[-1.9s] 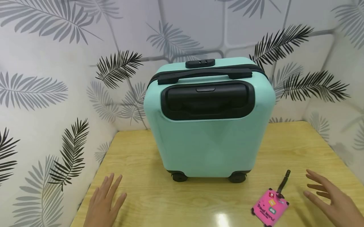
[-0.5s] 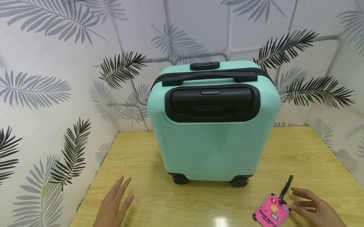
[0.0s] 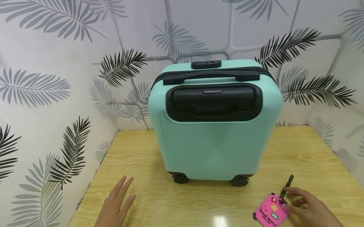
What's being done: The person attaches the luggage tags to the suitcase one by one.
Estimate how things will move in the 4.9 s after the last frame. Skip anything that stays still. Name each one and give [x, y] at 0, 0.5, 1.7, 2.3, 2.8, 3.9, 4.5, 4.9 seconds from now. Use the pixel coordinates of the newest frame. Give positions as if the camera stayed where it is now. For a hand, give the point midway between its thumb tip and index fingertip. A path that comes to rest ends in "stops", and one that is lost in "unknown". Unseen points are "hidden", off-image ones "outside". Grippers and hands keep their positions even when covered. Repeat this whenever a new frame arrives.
pink luggage tag with black strap: [272, 212] [272, 212] [274, 206] [284, 204] [286, 200] [298, 182] [300, 166] [296, 156]
left hand: [139, 179] [140, 180] [139, 182] [142, 182] [142, 182] [143, 181] [140, 180] [138, 170]
right hand: [275, 190] [269, 194] [272, 185] [273, 179] [278, 173] [298, 153] [300, 137] [298, 127]

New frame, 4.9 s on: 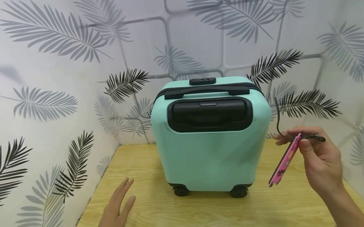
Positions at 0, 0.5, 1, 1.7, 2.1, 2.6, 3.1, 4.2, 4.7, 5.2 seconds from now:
pink luggage tag with black strap: [286, 160] [283, 159] [278, 154] [271, 149] [267, 143] [258, 131] [249, 124] [232, 116] [230, 114] [227, 115]
left hand: [139, 181] [138, 164] [141, 150] [144, 136] [151, 123] [170, 98] [178, 85] [193, 79] [203, 86] [204, 88]
right hand: [285, 133] [281, 131] [277, 125] [269, 121] [263, 116] [255, 103] [245, 97] [229, 94] [226, 92] [223, 95]

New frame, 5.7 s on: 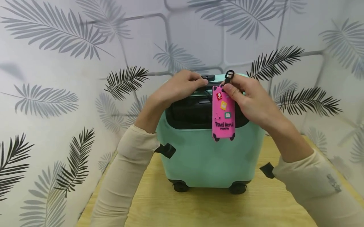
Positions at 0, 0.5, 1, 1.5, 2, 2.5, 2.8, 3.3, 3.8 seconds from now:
pink luggage tag with black strap: [224, 112] [222, 112] [217, 113] [216, 114] [213, 115] [212, 118] [211, 118] [211, 116] [210, 116]
left hand: [203, 90] [206, 87] [209, 83] [207, 82] [207, 78] [206, 78] [205, 80] [202, 75] [204, 77]
right hand: [220, 93] [220, 93] [218, 94] [215, 95] [214, 92] [210, 94] stops

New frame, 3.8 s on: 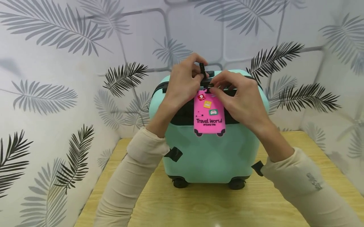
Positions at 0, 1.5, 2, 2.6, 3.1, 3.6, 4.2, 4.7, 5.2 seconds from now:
pink luggage tag with black strap: [209, 112] [204, 106] [205, 105] [205, 105] [206, 106] [207, 105] [205, 103] stops
left hand: [204, 73] [201, 75] [202, 78] [207, 82] [207, 83] [206, 83] [202, 82] stops
right hand: [210, 89] [209, 83] [211, 82] [213, 80] [211, 86] [211, 86] [210, 87] [208, 84] [207, 87]

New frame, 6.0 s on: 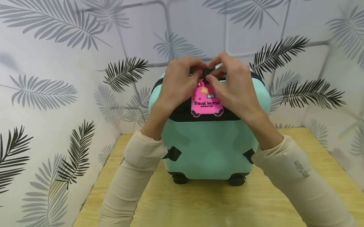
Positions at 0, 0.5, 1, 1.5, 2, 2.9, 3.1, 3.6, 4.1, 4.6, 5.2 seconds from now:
left hand: [203, 72] [203, 73] [206, 79] [205, 79] [205, 79] [207, 79] [206, 78] [206, 78] stops
right hand: [208, 76] [206, 78] [210, 77] [209, 68] [207, 72] [207, 67] [206, 66] [208, 64] [208, 60] stops

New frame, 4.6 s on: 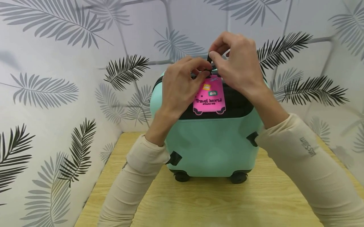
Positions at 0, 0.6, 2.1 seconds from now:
left hand: [208, 74] [208, 73] [151, 83]
right hand: [210, 58] [210, 57] [270, 67]

